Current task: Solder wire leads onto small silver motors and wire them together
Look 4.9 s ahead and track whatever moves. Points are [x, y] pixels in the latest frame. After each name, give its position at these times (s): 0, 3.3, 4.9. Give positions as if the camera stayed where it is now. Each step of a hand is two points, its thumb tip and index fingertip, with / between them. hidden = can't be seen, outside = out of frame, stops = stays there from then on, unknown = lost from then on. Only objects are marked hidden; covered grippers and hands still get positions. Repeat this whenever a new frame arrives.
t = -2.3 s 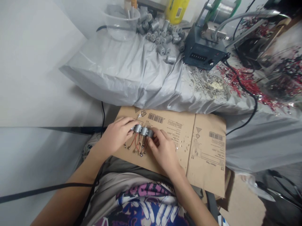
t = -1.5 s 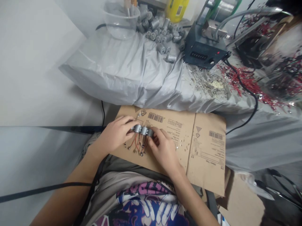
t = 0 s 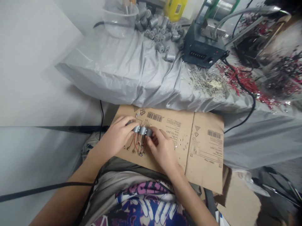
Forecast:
metal solder feed pen with tube: [271, 9] [242, 50] hidden
left hand: [132, 128]/[139, 125] [220, 51]/[216, 69] unknown

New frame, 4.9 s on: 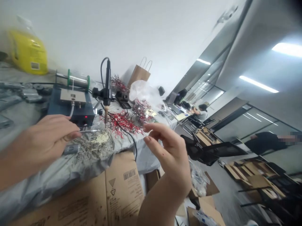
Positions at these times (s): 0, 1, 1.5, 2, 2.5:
right hand: [147, 138]/[145, 131] [132, 158]/[130, 155] [127, 157]/[125, 153] [134, 157]/[131, 155] [131, 154]/[128, 154]

